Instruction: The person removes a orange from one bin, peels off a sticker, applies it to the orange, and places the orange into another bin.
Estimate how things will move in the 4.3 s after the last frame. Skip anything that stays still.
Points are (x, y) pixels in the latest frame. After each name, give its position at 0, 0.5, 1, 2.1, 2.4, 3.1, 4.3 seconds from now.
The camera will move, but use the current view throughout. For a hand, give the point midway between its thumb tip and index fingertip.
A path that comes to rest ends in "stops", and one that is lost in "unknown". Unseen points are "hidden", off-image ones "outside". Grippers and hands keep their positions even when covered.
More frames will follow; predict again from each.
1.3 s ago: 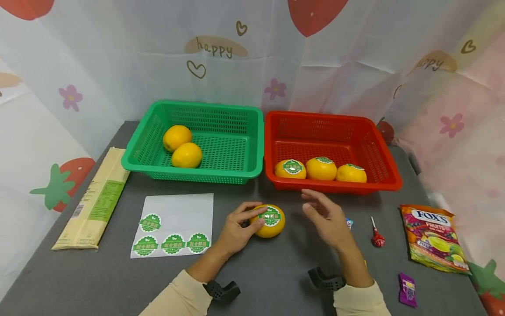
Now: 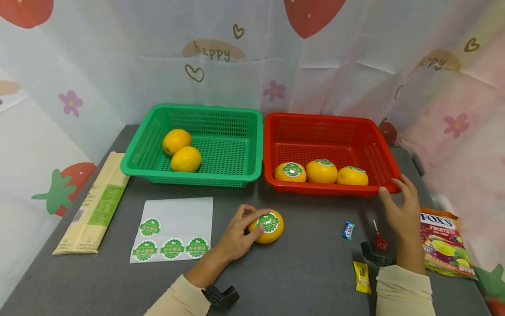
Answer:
orange with green sticker: (267, 226) (267, 224) (268, 225) (341, 140) (341, 146) (341, 156) (340, 157)
left hand: (263, 216) (268, 219) (270, 218) (337, 137) (337, 142) (337, 151) (314, 131)

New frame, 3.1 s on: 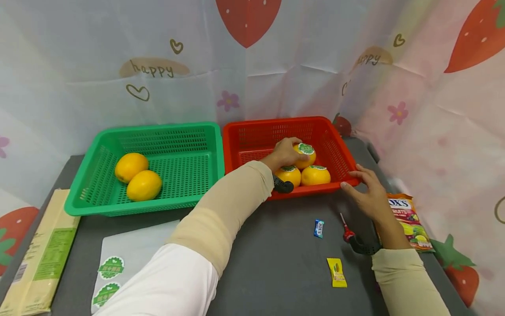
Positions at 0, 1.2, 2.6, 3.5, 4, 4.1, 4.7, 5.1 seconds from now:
left hand: (299, 151) (271, 136) (93, 176) (92, 188) (94, 190) stops
right hand: (336, 178) (334, 177) (333, 177) (332, 178) (337, 172) (339, 167) (296, 148) (248, 142)

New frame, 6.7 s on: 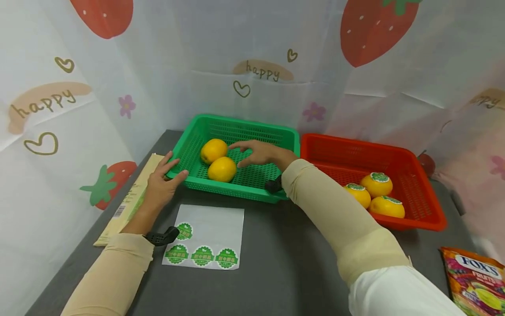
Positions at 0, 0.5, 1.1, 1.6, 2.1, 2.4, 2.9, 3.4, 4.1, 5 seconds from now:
orange: (222, 169) (222, 170) (222, 171) (237, 170) (258, 161) (292, 180) (303, 232) (304, 243) stops
left hand: (185, 165) (184, 165) (184, 165) (185, 165) (186, 165) (187, 165) (187, 165) (189, 189) (194, 219) (193, 217)
right hand: (232, 158) (223, 161) (220, 168) (235, 166) (257, 159) (289, 178) (301, 224) (301, 235) stops

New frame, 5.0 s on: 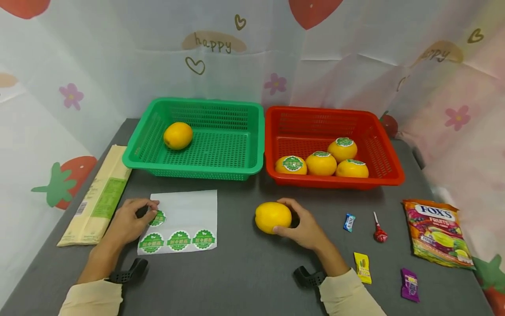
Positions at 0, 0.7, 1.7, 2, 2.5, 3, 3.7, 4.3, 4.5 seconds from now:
round green and white sticker: (156, 218) (179, 205) (261, 216) (271, 215) stops
left hand: (161, 207) (178, 197) (255, 203) (265, 204) (268, 204) (271, 209) (271, 209) (265, 201) (264, 199)

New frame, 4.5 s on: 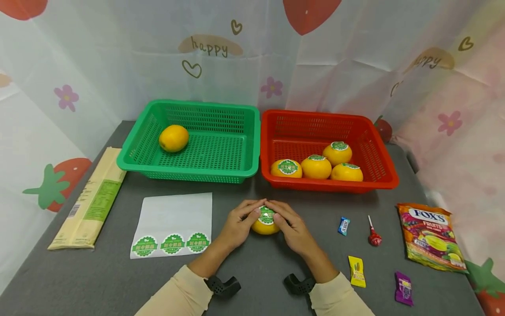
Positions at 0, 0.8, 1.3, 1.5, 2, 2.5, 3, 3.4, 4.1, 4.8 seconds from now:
orange: (266, 219) (267, 218) (266, 218) (266, 218) (267, 219) (266, 220) (266, 220) (265, 221) (266, 218) (278, 208)
round green and white sticker: (267, 215) (268, 213) (267, 213) (267, 212) (267, 212) (265, 215) (265, 215) (265, 216) (264, 215) (277, 205)
left hand: (259, 202) (263, 205) (258, 203) (258, 203) (266, 206) (266, 209) (267, 210) (266, 210) (267, 209) (279, 204)
right hand: (266, 207) (267, 204) (268, 202) (268, 202) (269, 202) (287, 194) (360, 170) (370, 175) stops

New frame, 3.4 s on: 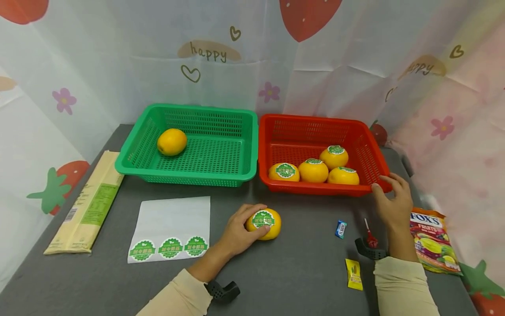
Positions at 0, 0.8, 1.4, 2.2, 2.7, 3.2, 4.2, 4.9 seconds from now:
orange: (264, 224) (263, 221) (275, 211) (303, 140) (308, 151) (306, 153) stops
round green and white sticker: (264, 219) (262, 218) (275, 208) (305, 133) (319, 148) (313, 151) (309, 149) (309, 149)
left hand: (264, 213) (265, 212) (277, 207) (300, 137) (298, 148) (297, 150) (280, 125) (197, 128)

